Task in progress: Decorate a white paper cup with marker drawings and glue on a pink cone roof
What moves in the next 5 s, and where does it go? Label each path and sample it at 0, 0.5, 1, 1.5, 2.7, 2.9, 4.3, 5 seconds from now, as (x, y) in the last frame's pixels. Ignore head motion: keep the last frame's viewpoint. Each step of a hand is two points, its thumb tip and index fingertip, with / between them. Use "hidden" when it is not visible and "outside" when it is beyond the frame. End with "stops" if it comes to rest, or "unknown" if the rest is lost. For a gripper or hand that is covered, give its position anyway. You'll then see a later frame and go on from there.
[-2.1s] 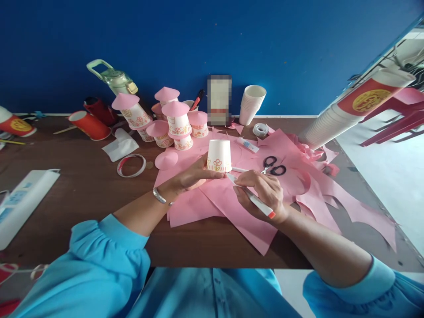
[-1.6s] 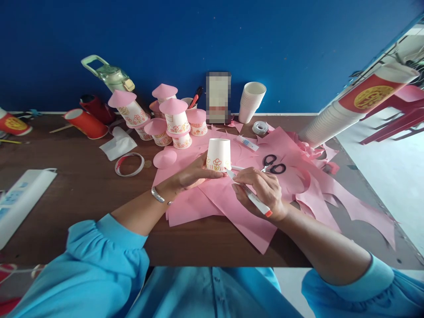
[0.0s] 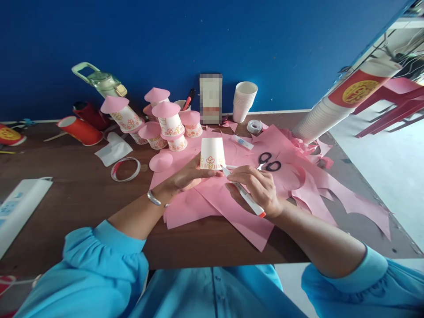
left hand: (219, 176)/(219, 166) (217, 175)/(223, 159) (220, 177)/(227, 162) (215, 173)/(221, 166) (223, 180)/(228, 166) (222, 180)/(227, 168) (214, 182)/(221, 176) (217, 182)/(221, 178)

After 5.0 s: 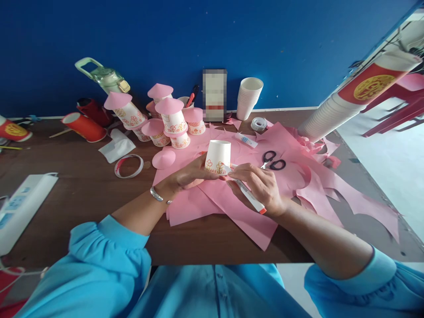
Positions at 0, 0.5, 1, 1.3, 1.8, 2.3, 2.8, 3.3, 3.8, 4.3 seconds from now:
left hand: (221, 180)/(225, 176) (220, 179)/(226, 174) (218, 179)/(227, 172) (210, 183)/(222, 178) (222, 179)/(227, 174) (228, 179)/(229, 162) (227, 182)/(230, 161) (228, 180)/(229, 165) (228, 180)/(230, 161) (210, 177)/(222, 172)

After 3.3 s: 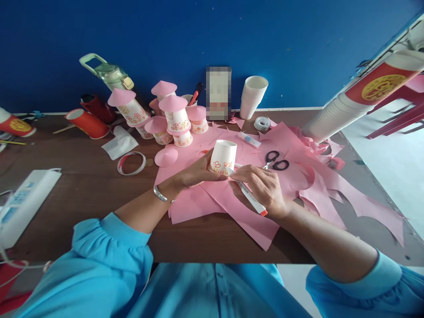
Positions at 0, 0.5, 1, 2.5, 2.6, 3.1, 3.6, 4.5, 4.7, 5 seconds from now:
left hand: (231, 180)/(232, 164) (231, 179)/(233, 160) (213, 175)/(225, 171) (226, 172)/(227, 161) (226, 172)/(228, 161) (224, 172)/(226, 163) (227, 175)/(232, 162) (229, 176)/(230, 168) stops

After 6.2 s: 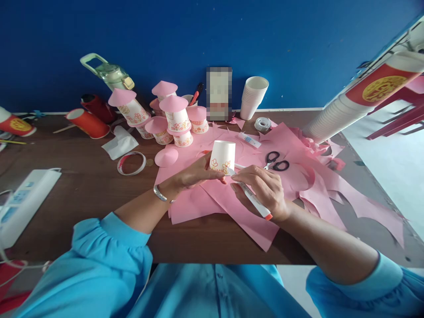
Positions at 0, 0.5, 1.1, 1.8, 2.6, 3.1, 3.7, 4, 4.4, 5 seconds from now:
left hand: (229, 176)/(231, 168) (231, 177)/(233, 170) (234, 178)/(235, 170) (227, 173)/(229, 164) (224, 173)/(230, 148) (224, 173)/(229, 158) (222, 171)/(226, 161) (225, 175)/(226, 169) stops
right hand: (234, 180)/(231, 181) (235, 179)/(232, 179) (232, 180)/(231, 181) (235, 183)/(233, 179) (228, 192)/(227, 185) (227, 189)/(226, 183) (233, 185)/(233, 180) (229, 191)/(227, 185) (235, 183)/(234, 178) (234, 180)/(232, 179)

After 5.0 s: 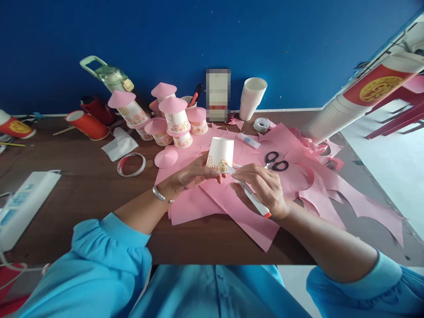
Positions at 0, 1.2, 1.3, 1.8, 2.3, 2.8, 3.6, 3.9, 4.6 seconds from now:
left hand: (221, 176)/(224, 169) (221, 175)/(226, 169) (221, 176)/(226, 168) (223, 177)/(229, 167) (226, 180)/(231, 163) (229, 179)/(232, 167) (227, 180)/(231, 163) (222, 172)/(225, 162) (226, 173)/(231, 155)
right hand: (233, 181)/(231, 179) (236, 178)/(232, 176) (236, 179)/(232, 177) (234, 182)/(231, 182) (234, 180)/(231, 181) (231, 181)/(229, 180) (233, 180)/(230, 180) (235, 184)/(232, 180) (229, 190)/(226, 182)

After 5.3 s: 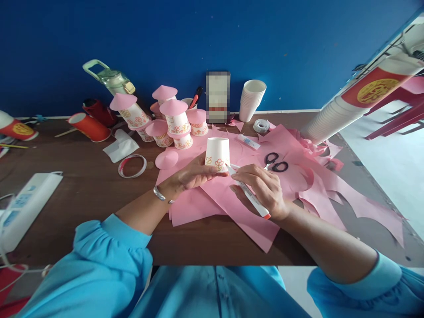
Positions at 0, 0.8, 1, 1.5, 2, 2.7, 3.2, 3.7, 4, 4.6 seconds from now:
left hand: (222, 170)/(225, 161) (220, 167)/(228, 151) (221, 173)/(230, 154) (219, 166)/(229, 154) (221, 169)/(229, 158) (221, 172)/(224, 164) (221, 173)/(226, 166) (222, 172)/(229, 164) (221, 173)/(229, 163) (210, 180)/(218, 176)
right hand: (233, 184)/(230, 178) (231, 187)/(228, 181) (229, 190)/(227, 184) (232, 187)/(230, 180) (228, 192)/(225, 183) (230, 189)/(229, 181) (232, 187)/(228, 180) (229, 190)/(227, 182) (230, 190)/(228, 184) (234, 186)/(233, 180)

